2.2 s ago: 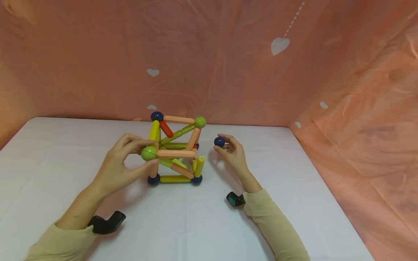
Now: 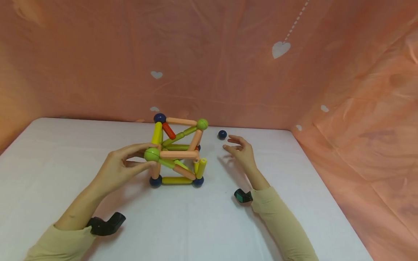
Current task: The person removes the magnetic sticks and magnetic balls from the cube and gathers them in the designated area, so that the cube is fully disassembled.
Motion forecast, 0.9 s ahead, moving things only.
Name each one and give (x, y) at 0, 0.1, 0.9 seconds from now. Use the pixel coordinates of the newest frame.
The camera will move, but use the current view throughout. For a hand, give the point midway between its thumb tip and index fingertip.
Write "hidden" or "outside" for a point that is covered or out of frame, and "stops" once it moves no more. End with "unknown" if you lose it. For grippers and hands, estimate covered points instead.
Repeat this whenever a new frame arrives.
right hand: (224, 141) (223, 144) (201, 171)

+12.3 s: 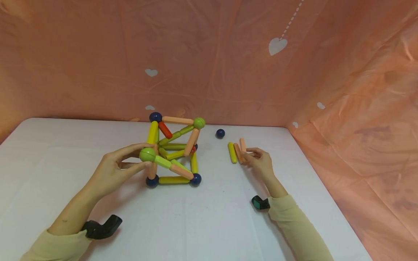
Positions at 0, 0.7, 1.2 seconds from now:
right hand: (242, 153) (243, 153) (227, 144)

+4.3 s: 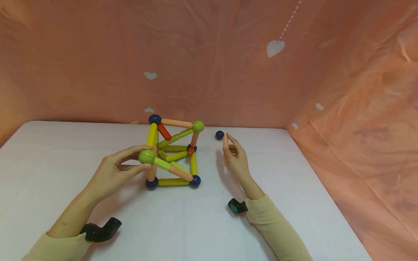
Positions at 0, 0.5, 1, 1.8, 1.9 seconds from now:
long peach magnetic stick: (226, 147) (243, 149) (247, 154) (248, 160) (248, 161)
right hand: (223, 140) (241, 145) (245, 150) (220, 140) unknown

